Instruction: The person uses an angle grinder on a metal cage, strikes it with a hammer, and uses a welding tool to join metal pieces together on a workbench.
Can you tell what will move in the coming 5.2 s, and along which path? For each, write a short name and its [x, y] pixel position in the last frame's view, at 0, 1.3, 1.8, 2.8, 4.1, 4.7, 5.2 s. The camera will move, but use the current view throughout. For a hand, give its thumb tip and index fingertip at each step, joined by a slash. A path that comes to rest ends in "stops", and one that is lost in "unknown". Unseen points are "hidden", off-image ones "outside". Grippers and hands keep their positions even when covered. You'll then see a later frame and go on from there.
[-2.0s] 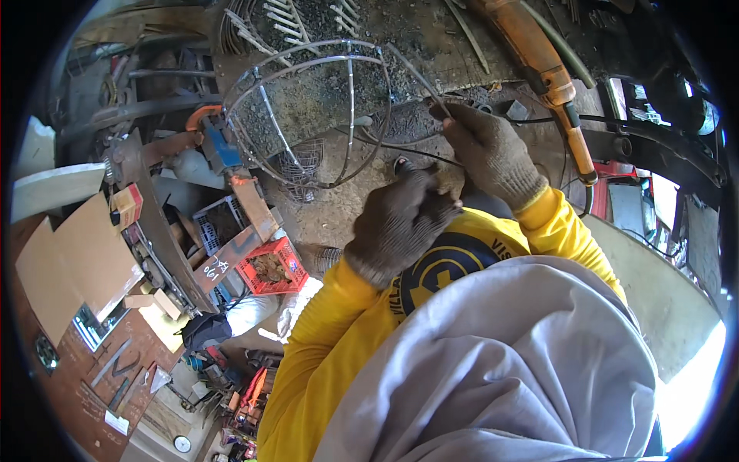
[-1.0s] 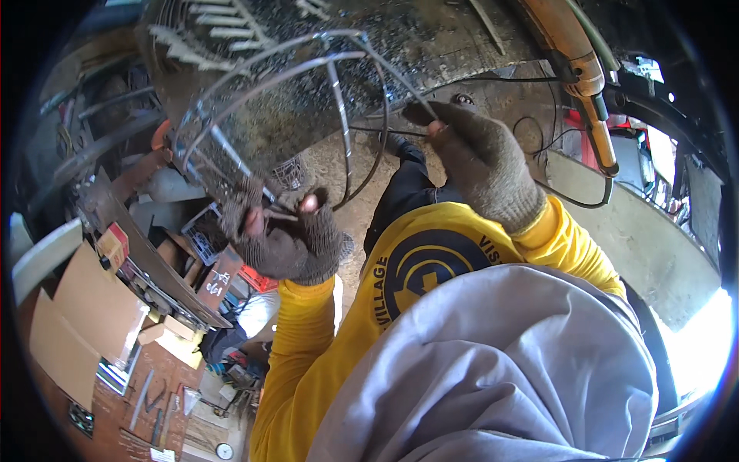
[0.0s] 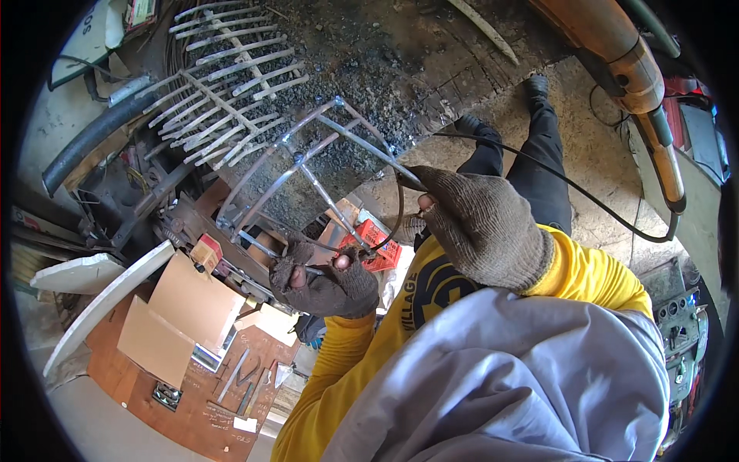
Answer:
short metal rod: [367, 146] [364, 23] [416, 47] [416, 47] [416, 47] [416, 47] [404, 40]
left hand: [341, 258]/[295, 262] [406, 426]/[382, 424] outside [540, 254]/[530, 235] [445, 220]/[444, 217] [436, 244]/[437, 242] [443, 242]/[444, 240]
right hand: [427, 207]/[417, 173] [440, 67]/[430, 24] [527, 166]/[550, 117] [643, 161]/[655, 89] unknown

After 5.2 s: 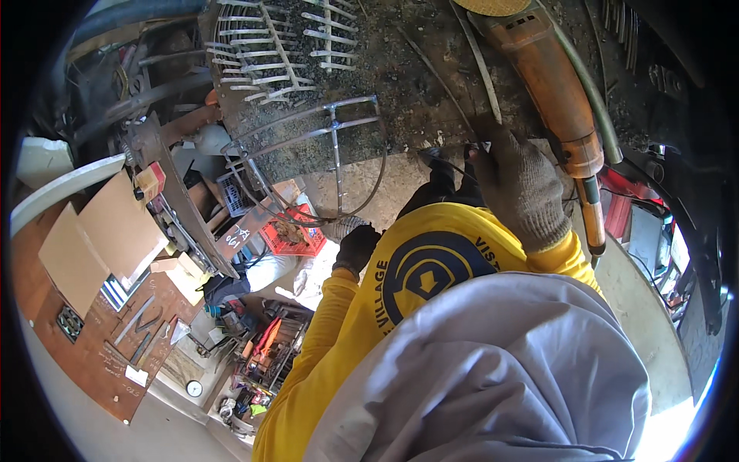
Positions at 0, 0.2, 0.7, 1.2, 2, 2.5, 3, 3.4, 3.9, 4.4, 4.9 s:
short metal rod: [440, 81] [444, 87] [449, 91] [436, 111] [345, 164] [352, 149] [371, 159] [401, 175] [400, 128] [381, 129] [381, 130]
left hand: [375, 242]/[376, 240] [373, 239]/[375, 237] [374, 234]/[376, 231] [376, 243]/[375, 240] [379, 230]/[370, 213] [343, 231]/[337, 197] [343, 237]/[345, 204] [385, 237]/[375, 207] [317, 224]/[291, 210] [332, 191]/[283, 182] [328, 193]/[287, 180]
right hand: [478, 154]/[481, 127] [484, 163]/[477, 138] [494, 157]/[484, 152] [459, 181]/[461, 185] [388, 252]/[384, 227] [451, 203]/[448, 181] [464, 193]/[461, 171] [427, 204]/[418, 184] [429, 174]/[430, 142] [398, 175]/[398, 148] [404, 174]/[400, 151]

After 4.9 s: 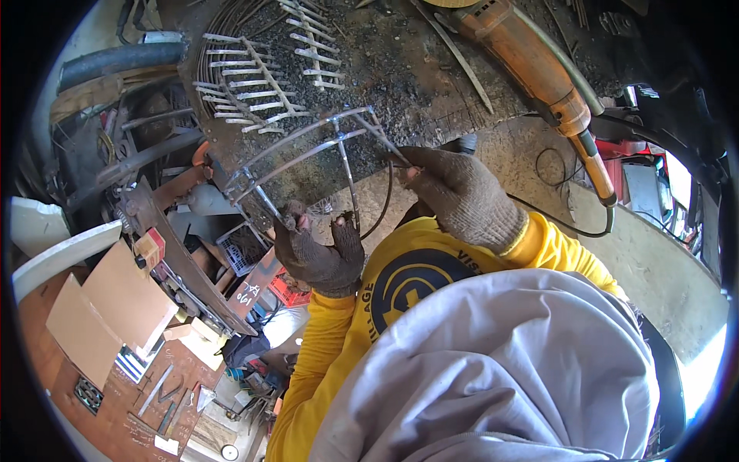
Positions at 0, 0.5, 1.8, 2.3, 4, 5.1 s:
curved wire cage (face guard frame): [312, 171] [315, 170] [310, 173] [309, 171] [314, 188] [312, 167]
short metal rod: [382, 140] [385, 140] [464, 143] [456, 115] [399, 58] [408, 82]
left hand: [340, 218]/[297, 210] [337, 225]/[309, 216] [327, 223]/[292, 215] [329, 217]/[295, 207] [328, 226]/[313, 212] [337, 213]/[314, 207]
right hand: [415, 177]/[404, 159] [403, 186]/[399, 161] [486, 181]/[477, 167] [478, 162]/[470, 132] [454, 114]/[446, 98] [446, 112]/[442, 95]

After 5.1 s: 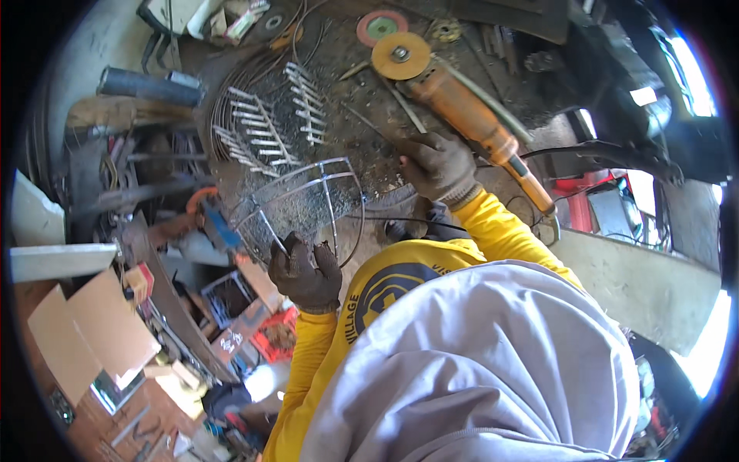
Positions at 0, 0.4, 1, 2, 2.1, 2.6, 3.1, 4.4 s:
left hand: [320, 248]/[301, 241] [329, 239]/[311, 225] [330, 236]/[313, 223] outside outside [309, 15]/[309, 9] [260, 20]/[266, 6] outside
right hand: [405, 161]/[401, 148] [413, 175]/[411, 152] [441, 218]/[440, 207] [450, 277]/[455, 270] [452, 294]/[456, 290] [443, 317]/[444, 317] [448, 295]/[450, 294] [451, 290]/[454, 288]

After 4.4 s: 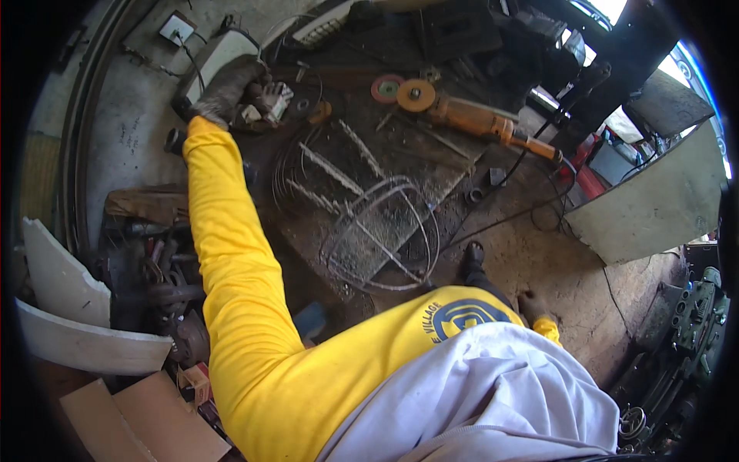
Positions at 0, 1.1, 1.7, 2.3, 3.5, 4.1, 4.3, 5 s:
long arc-shaped metal rod: [277, 37] [419, 239] [366, 210] stops
left hand: [266, 65]/[270, 70] [394, 305]/[386, 295] [346, 276]/[338, 268] [337, 284]/[331, 272] stops
right hand: [519, 294]/[520, 294] [471, 230]/[461, 222] [425, 196]/[420, 185] [435, 195]/[429, 185] [429, 202]/[424, 189] [428, 196]/[424, 185] stops

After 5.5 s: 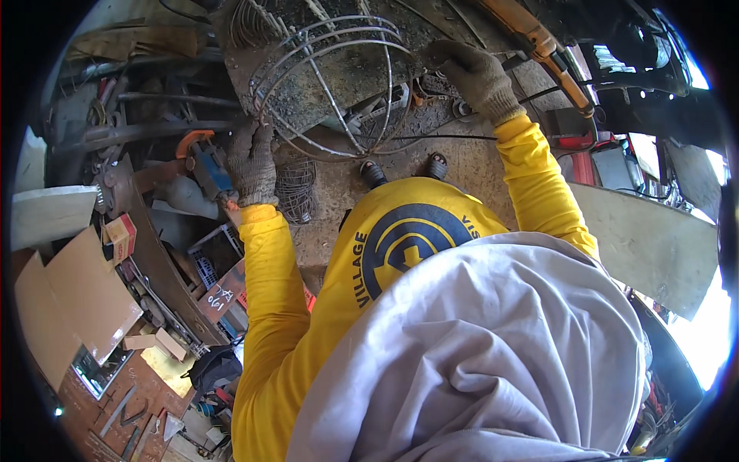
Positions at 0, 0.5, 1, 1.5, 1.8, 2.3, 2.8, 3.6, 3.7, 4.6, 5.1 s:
right hand: [439, 65]/[431, 48] [417, 62]/[415, 50] [421, 62]/[418, 51] [420, 61]/[419, 51] [421, 62]/[420, 51] [419, 62]/[415, 51] [419, 62]/[415, 51] [468, 33]/[462, 20] [469, 39]/[463, 27] [411, 59]/[408, 48] [413, 57]/[410, 47]

